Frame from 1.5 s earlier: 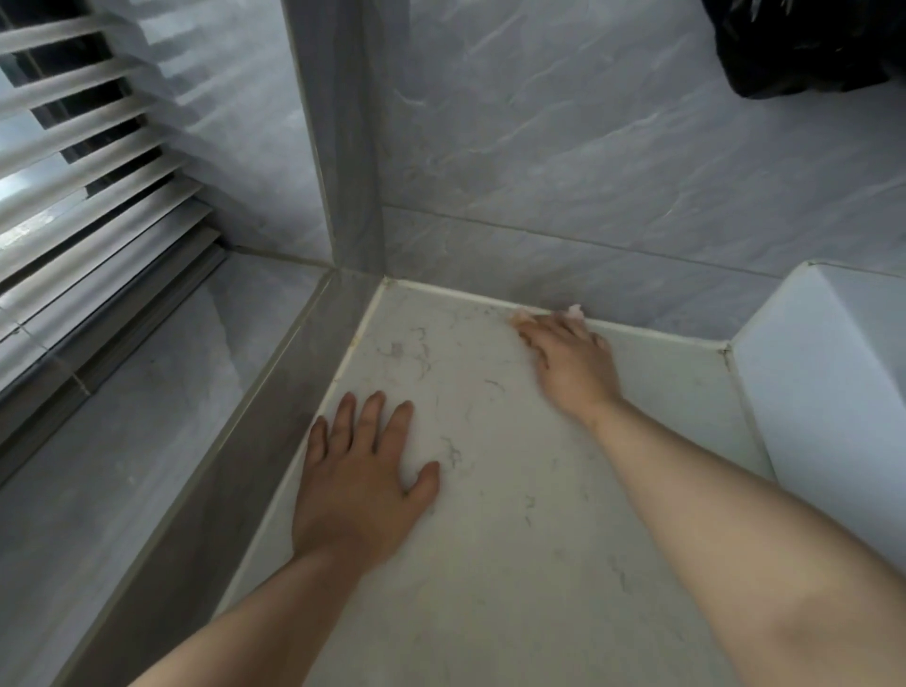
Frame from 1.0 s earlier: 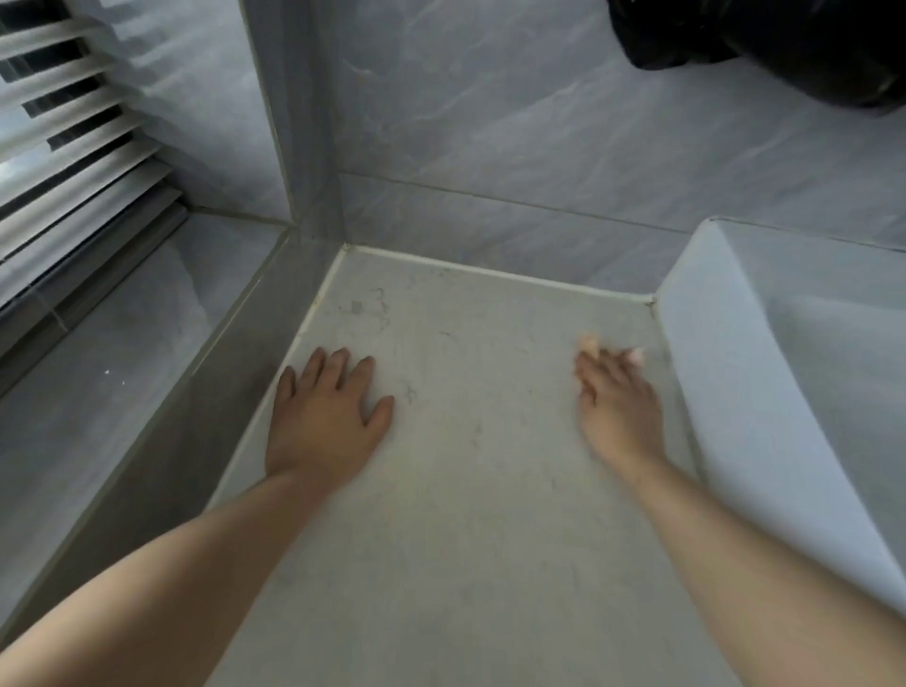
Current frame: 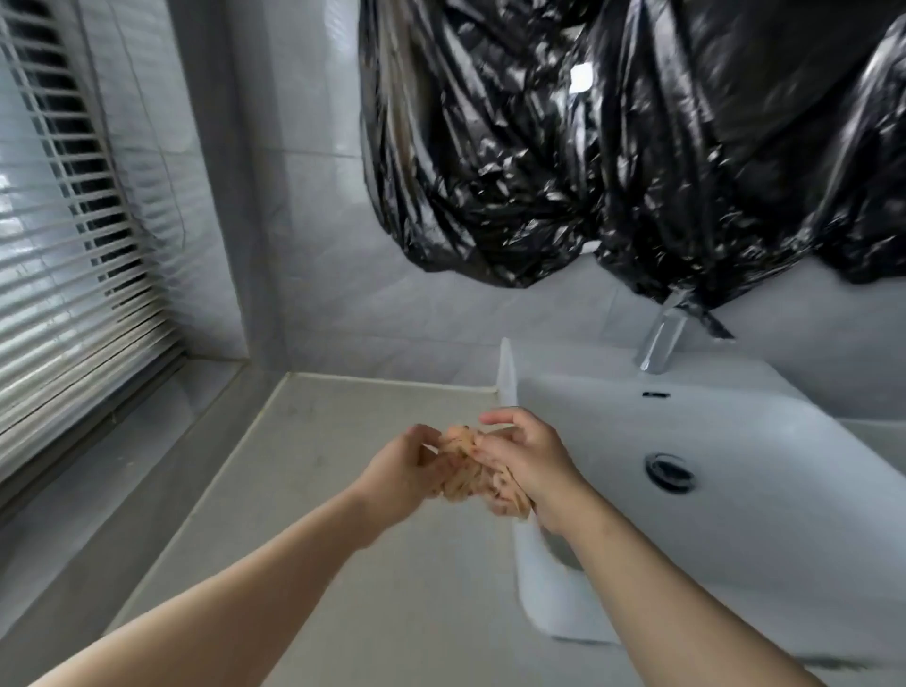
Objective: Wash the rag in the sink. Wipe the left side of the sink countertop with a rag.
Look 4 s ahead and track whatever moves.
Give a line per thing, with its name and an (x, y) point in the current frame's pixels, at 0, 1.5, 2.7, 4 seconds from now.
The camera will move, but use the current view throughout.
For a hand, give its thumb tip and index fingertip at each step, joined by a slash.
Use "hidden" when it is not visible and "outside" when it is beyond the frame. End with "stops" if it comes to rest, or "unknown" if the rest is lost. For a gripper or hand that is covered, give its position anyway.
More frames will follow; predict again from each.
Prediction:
peach patterned rag: (474, 473) hidden (549, 424) (364, 466)
left hand: (451, 458)/(449, 452) (622, 416)/(636, 436) (523, 397)/(521, 394) (294, 506)/(271, 489)
right hand: (473, 436)/(477, 425) (647, 408)/(658, 436) (559, 396)/(563, 408) (342, 500)/(336, 493)

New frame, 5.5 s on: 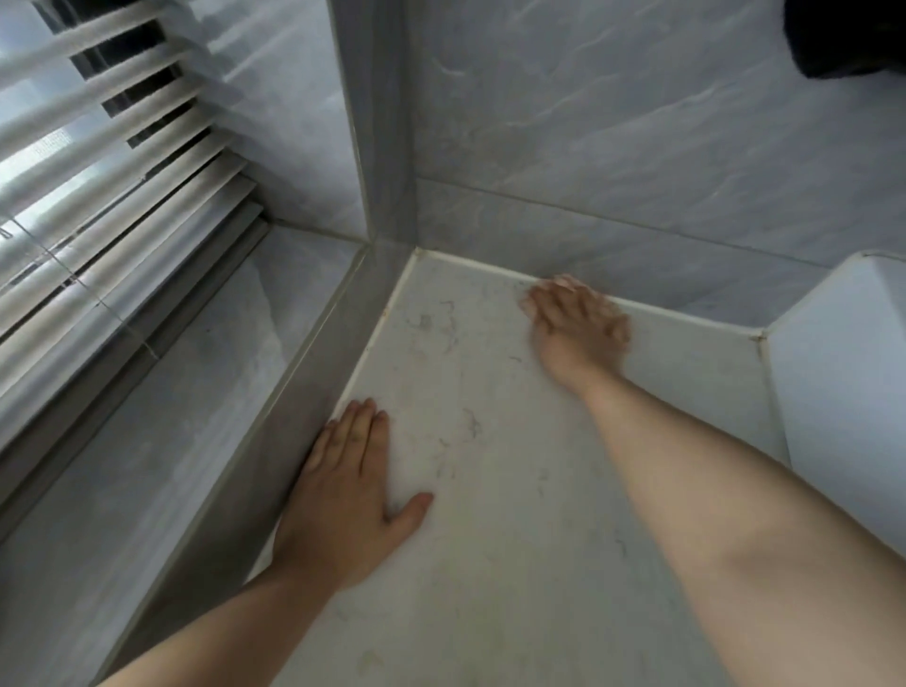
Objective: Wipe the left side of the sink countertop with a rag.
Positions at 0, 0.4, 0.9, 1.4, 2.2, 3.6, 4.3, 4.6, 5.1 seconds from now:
peach patterned rag: (575, 300) (645, 360) (447, 266) (426, 361) (486, 461) (459, 514) (560, 534) (781, 677) (716, 684)
left hand: (423, 476)/(370, 429) (420, 491)/(370, 434) (423, 496)/(375, 429) (416, 495)/(370, 440) (372, 526)/(344, 490) (296, 663)/(295, 607) (296, 672)/(283, 615) (292, 672)/(280, 617) outside/(260, 667)
right hand: (553, 314)/(545, 291) (586, 357)/(591, 333) (407, 275)/(415, 252) (410, 392)/(388, 367) (475, 522)/(464, 444) (430, 563)/(420, 491) (510, 567)/(506, 501) (625, 632)/(670, 572) outside/(640, 617)

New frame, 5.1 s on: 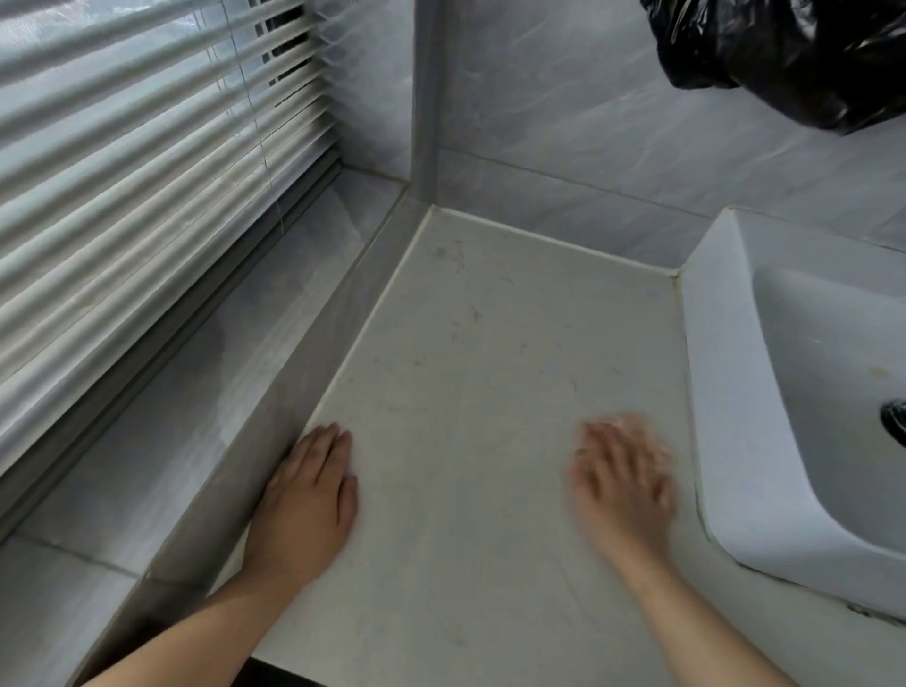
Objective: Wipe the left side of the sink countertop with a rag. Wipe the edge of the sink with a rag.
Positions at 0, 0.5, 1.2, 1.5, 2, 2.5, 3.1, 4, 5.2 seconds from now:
peach patterned rag: (626, 442) (559, 447) (660, 523) (410, 544) (319, 476) (557, 626) outside outside outside
left hand: (346, 473)/(336, 444) (343, 471)/(334, 445) (328, 519)/(322, 485) (294, 600)/(296, 558) (297, 630)/(268, 577) (317, 635)/(297, 566) (438, 686)/(435, 620) (684, 631)/(650, 579) outside
right hand: (574, 458)/(584, 423) (532, 484)/(540, 449) (595, 516)/(621, 483) (378, 604)/(390, 543) (258, 514)/(277, 455) (445, 662)/(475, 566) outside/(588, 635) (866, 668)/(874, 617) outside

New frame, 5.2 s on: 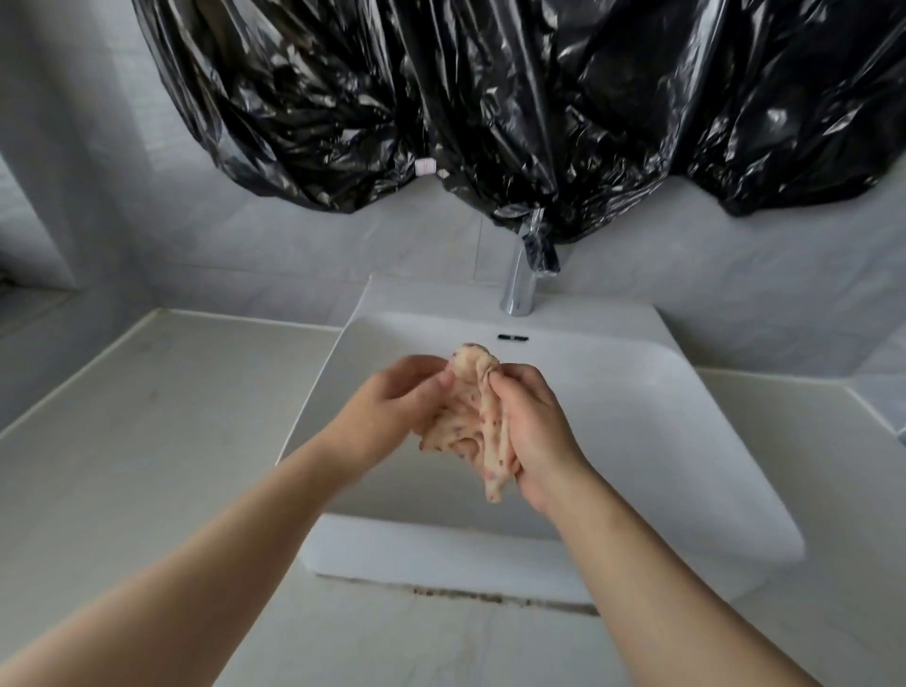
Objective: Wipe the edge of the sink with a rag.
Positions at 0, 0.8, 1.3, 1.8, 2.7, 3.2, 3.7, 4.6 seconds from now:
peach patterned rag: (470, 418) (430, 311) (450, 301) (453, 300) (406, 295) (434, 295) (478, 311) (591, 310)
left hand: (456, 376)/(459, 382) (390, 283)/(390, 282) (370, 336)/(351, 322) (371, 337)/(351, 328) (373, 336)/(352, 325) (374, 336)/(352, 325) (372, 333)/(354, 319) (516, 341)/(503, 305)
right hand: (487, 371)/(478, 385) (452, 280)/(451, 281) (445, 292)/(454, 284) (455, 293)/(468, 279) (381, 295)/(376, 283) (409, 297)/(411, 289) (464, 317)/(464, 309) (551, 304)/(555, 295)

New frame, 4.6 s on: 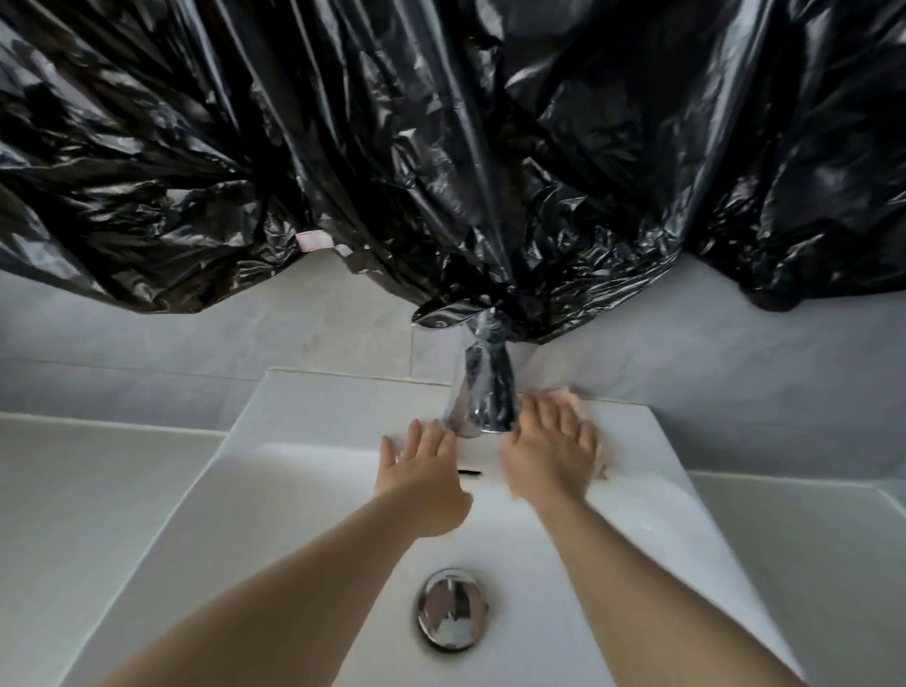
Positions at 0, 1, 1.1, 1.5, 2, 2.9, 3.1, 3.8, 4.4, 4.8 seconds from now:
peach patterned rag: (569, 422) (647, 462) (653, 476) (649, 454) (657, 456) (718, 549) (718, 543) (664, 477) (665, 483) (696, 546)
left hand: (464, 474)/(448, 413) (467, 488)/(451, 411) (484, 489)/(457, 423) (571, 459)/(565, 420) (618, 434)/(601, 416) (626, 438)/(609, 413) (626, 438)/(605, 413) (641, 441)/(596, 426) (650, 453)/(611, 427) (692, 575)/(657, 511)
right hand: (512, 419)/(521, 392) (639, 438)/(638, 419) (648, 447)/(648, 420) (647, 415)/(645, 435) (655, 410)/(650, 429) (711, 458)/(679, 493) (724, 471)/(706, 523) (669, 422)/(613, 438) (683, 443)/(634, 442) (687, 497)/(631, 510)

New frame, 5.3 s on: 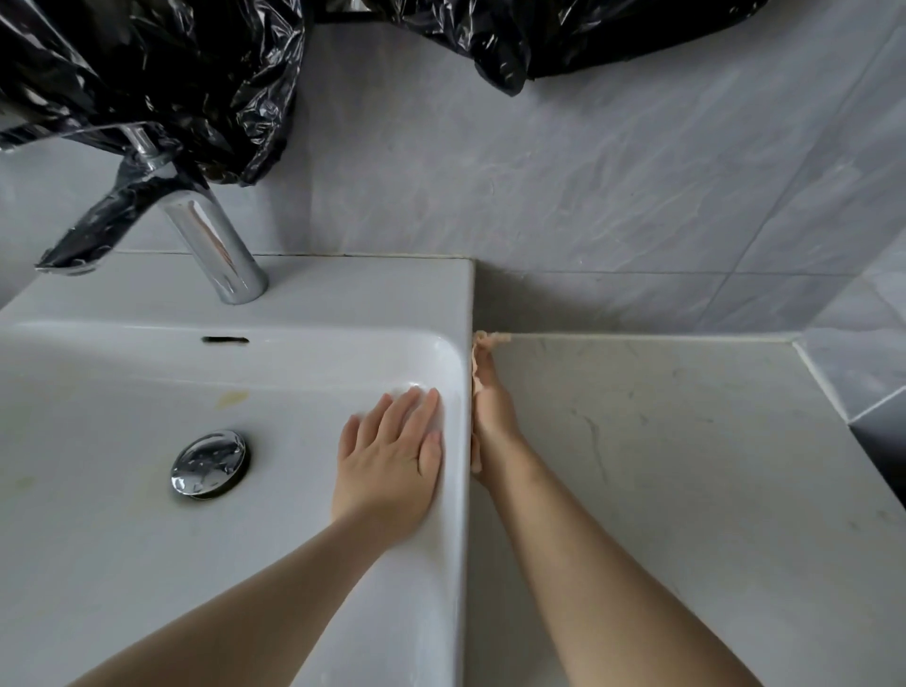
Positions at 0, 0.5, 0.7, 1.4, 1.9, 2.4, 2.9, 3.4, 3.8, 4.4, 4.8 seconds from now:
peach patterned rag: (477, 390) (457, 377) (479, 457) (475, 460) (478, 466) (478, 464) (478, 474) (480, 515) (480, 530) (474, 686) (478, 674)
left hand: (427, 433)/(431, 375) (429, 433)/(431, 379) (429, 426)/(431, 379) (430, 469)/(436, 427) (437, 474)/(443, 437) (436, 481)/(446, 440) (437, 482)/(447, 441) (436, 484)/(447, 441) (437, 489)/(446, 448) (439, 649)/(446, 534) outside/(437, 671)
right hand: (482, 339)/(416, 354) (464, 366)/(449, 343) (476, 404)/(423, 420) (475, 399)/(404, 424) (474, 400)/(397, 432) (468, 427)/(396, 461) (468, 438)/(404, 465) (467, 491)/(402, 497) (471, 502)/(412, 502) (478, 599)/(395, 603) (478, 612)/(441, 573)

